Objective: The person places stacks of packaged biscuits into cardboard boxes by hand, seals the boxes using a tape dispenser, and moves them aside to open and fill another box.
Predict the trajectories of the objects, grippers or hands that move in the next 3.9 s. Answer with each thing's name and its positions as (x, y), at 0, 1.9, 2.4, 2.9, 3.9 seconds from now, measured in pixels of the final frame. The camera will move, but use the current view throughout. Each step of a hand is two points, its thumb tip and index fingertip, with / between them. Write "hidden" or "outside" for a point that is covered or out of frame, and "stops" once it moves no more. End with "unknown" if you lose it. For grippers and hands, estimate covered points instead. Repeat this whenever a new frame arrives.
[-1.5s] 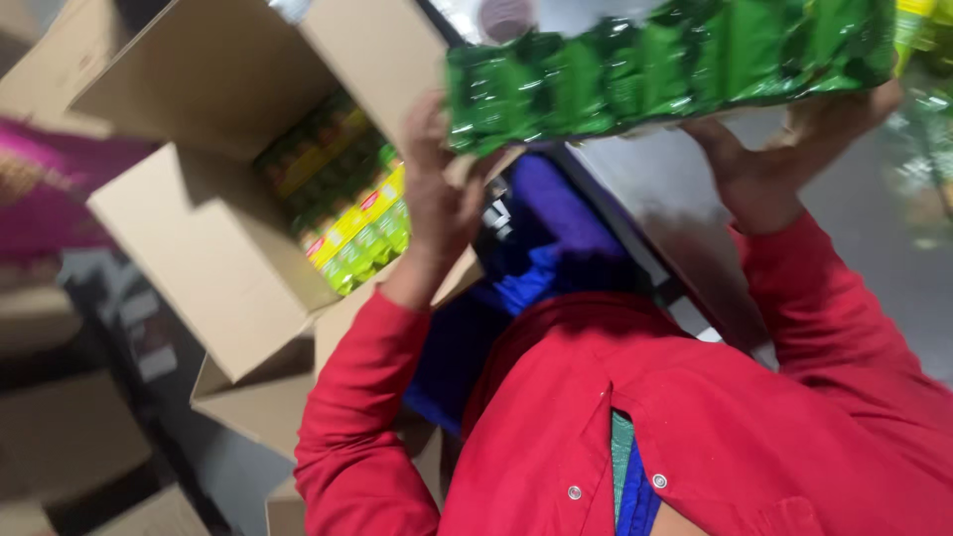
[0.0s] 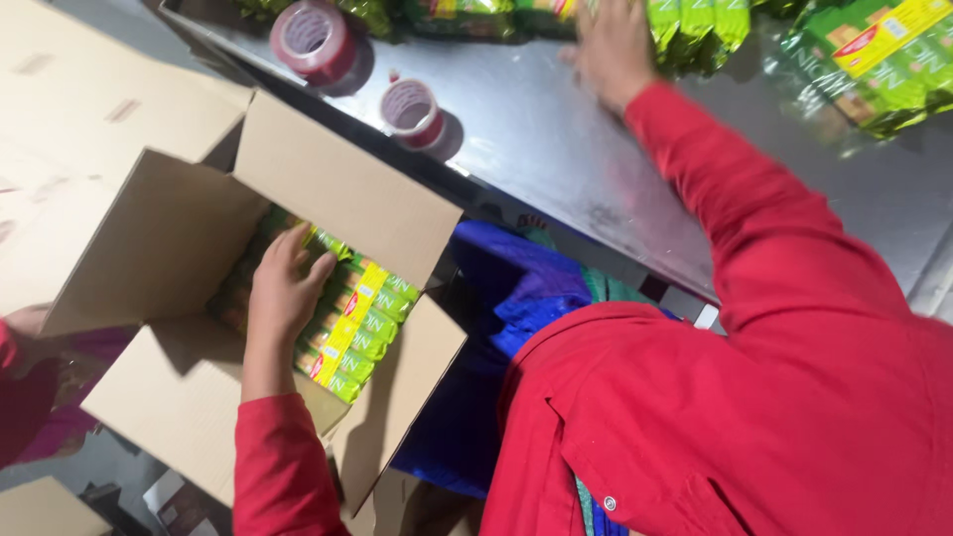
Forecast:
stack of green biscuit packs: hidden hidden (831, 158) (635, 163) (232, 373)
left hand: (336, 264)/(308, 232) (327, 513)/(273, 478) (693, 312)/(686, 248) (615, 194)/(585, 146) (227, 433)/(137, 459)

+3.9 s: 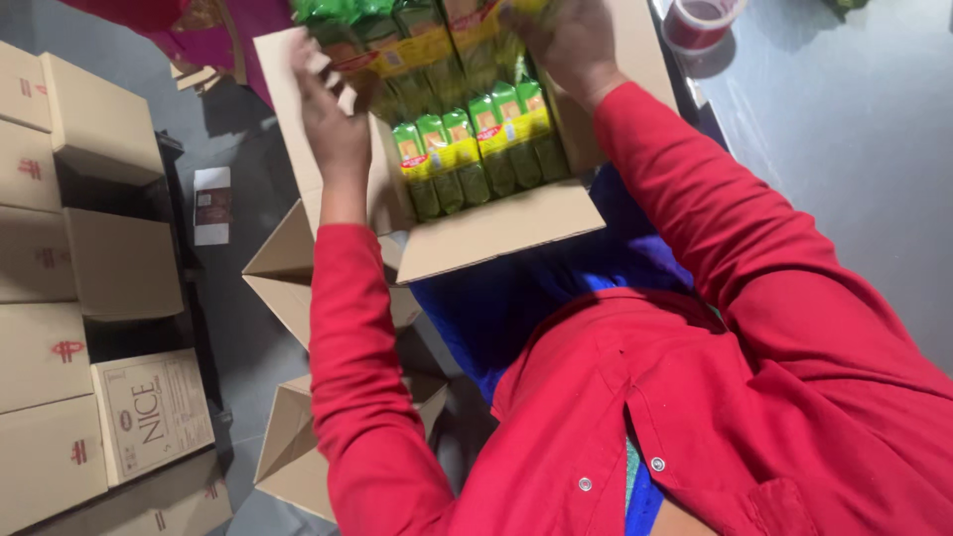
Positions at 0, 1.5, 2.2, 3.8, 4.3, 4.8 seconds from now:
stack of green biscuit packs: (424, 45) (419, 6) stops
stack of green biscuit packs: hidden outside (943, 165) (470, 137) stops
left hand: (385, 94)/(315, 46) (918, 137)/outside (886, 138)/(897, 58) (387, 264)/(386, 232) (827, 258)/(874, 211) (939, 202)/outside
right hand: (524, 42)/outside outside outside (598, 87)/(598, 39) outside outside

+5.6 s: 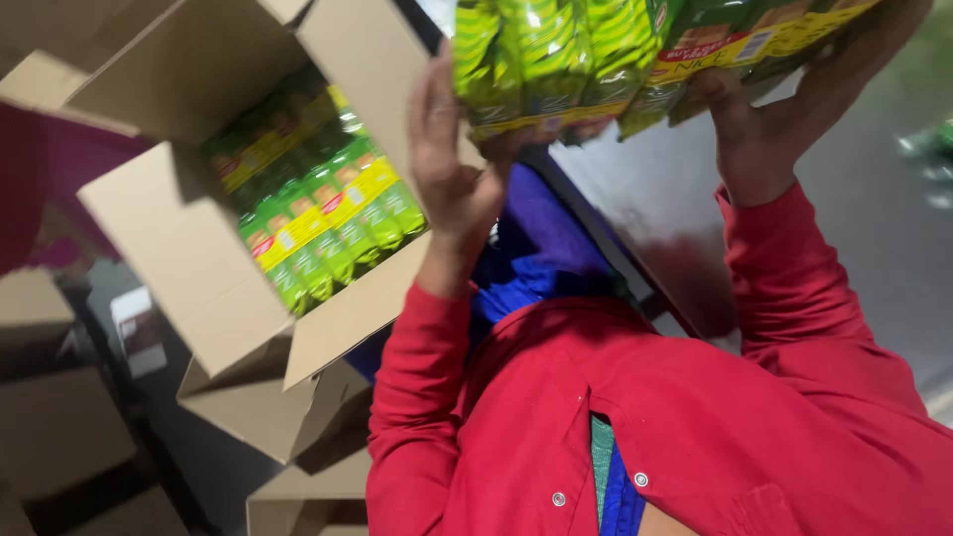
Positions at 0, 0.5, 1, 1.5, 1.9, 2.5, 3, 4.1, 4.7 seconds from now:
cardboard NICE carton: (283, 179) (283, 179) (283, 179) (283, 179) (283, 179) (283, 179) (283, 179) (283, 179) (314, 225)
stack of green biscuit packs: (640, 60) (295, 130) (281, 137) (269, 137) (269, 135) (261, 150) (261, 138) (262, 173) (262, 173)
left hand: (525, 132)/(458, 69) (237, 165)/(257, 143) (315, 184)/(266, 146) (307, 169)/(236, 120) (298, 164)/(269, 116) (233, 184)/(173, 153) (225, 170)/(200, 138) (244, 219)/(240, 194) (312, 286)/(261, 287)
right hand: (707, 97)/(892, 32) (340, 101)/(355, 51) (269, 141)/(259, 99) (298, 136)/(279, 93) (300, 132)/(288, 102) (259, 165)/(261, 143) (225, 162)/(204, 136) unknown

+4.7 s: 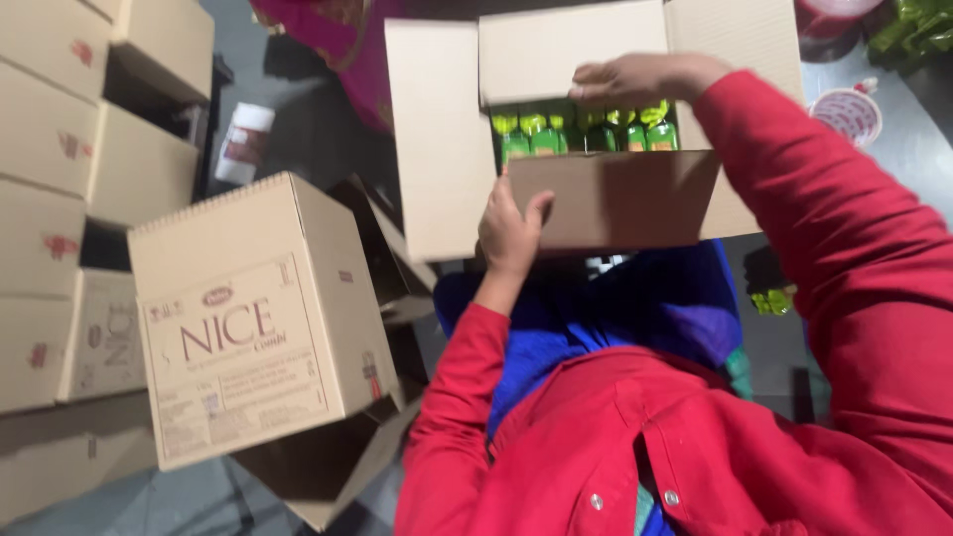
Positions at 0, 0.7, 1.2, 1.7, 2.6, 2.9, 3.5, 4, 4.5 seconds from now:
cardboard NICE carton: (588, 134) (636, 149) (570, 158) (586, 144) (613, 158) stops
small red tape roll: (844, 119) (844, 119) (844, 119) (648, 103) (521, 156) (532, 158) (571, 166) (565, 139) (548, 113)
left hand: (550, 190)/(501, 164) (567, 282)/(582, 207) (614, 283)/(606, 223) (618, 277)/(620, 234) (561, 97)/(547, 98) (574, 106)/(557, 88) (567, 121)/(559, 118) (551, 41)/(542, 44) (510, 59)/(510, 24)
right hand: (570, 96)/(573, 75) (685, 97)/(721, 52) (609, 173)/(617, 129) (690, 123)/(687, 107) (547, 183)/(554, 142) (549, 185)/(557, 145) (589, 200)/(591, 177) (578, 171)/(589, 149) (566, 140)/(575, 132)

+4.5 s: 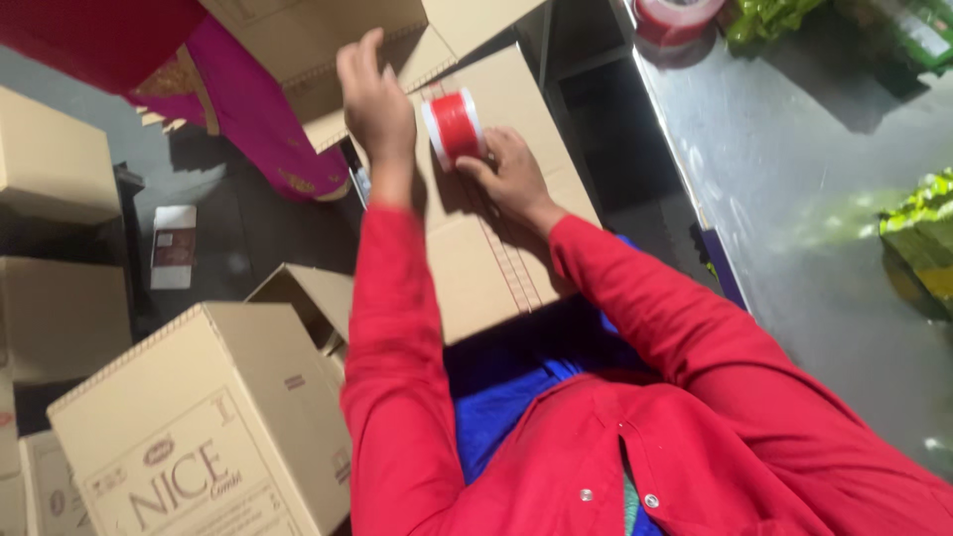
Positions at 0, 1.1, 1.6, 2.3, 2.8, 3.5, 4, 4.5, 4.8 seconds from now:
cardboard NICE carton: (476, 194) (476, 194) (476, 194) (476, 194) (476, 194) (476, 194) (476, 194) (479, 168) (461, 107)
small red tape roll: (453, 128) (532, 296) (534, 306) (528, 338) (559, 359) (589, 319) (759, 153) (812, 211) (812, 211)
left hand: (393, 84)/(383, 48) (492, 300)/(502, 269) (521, 281)/(515, 273) (515, 326)/(510, 319) (541, 348)/(546, 336) (525, 274)/(526, 271) (547, 256)/(525, 221) (474, 308)/(446, 278) (452, 257)/(433, 212)
right hand: (461, 163)/(470, 153) (510, 329)/(516, 309) (541, 303)/(535, 291) (508, 311)/(498, 304) (546, 336)/(536, 320) (562, 352)/(563, 328) (721, 203)/(715, 187) (547, 278)/(559, 220) (549, 209)/(545, 155)

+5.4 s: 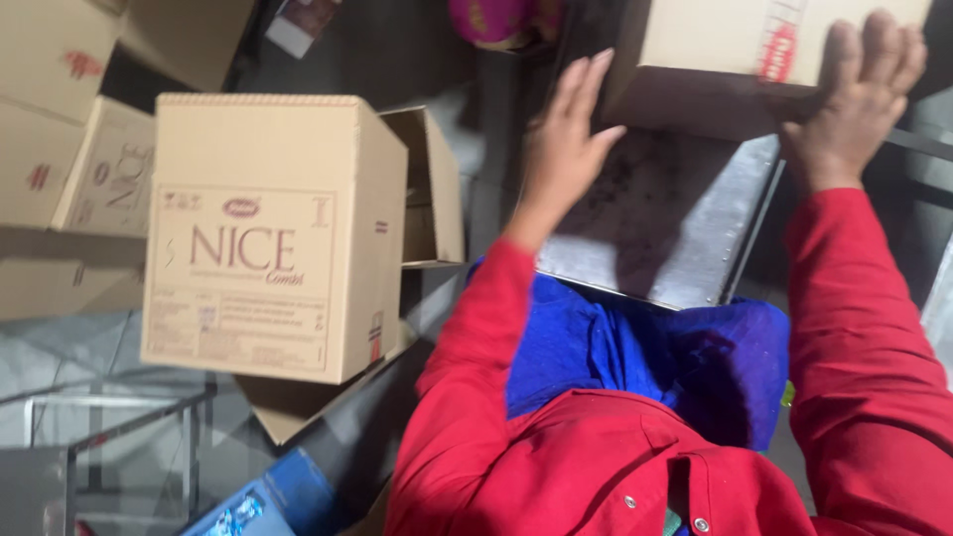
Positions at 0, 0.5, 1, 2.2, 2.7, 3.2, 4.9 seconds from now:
cardboard NICE carton: (759, 45) (676, 93) stops
cardboard NICE carton: (271, 238) (262, 204) (325, 229) (871, 200) (740, 118) (773, 133) outside
left hand: (607, 135)/(589, 61) (282, 302)/(247, 317) (337, 323)/(329, 296) (709, 164)/(812, 89) (509, 91)/(514, 37) (630, 142)/(652, 101) outside
right hand: (791, 127)/(839, 56) (615, 117)/(639, 63) (385, 331)/(349, 232) outside (910, 195)/outside (871, 210)/(902, 155) outside

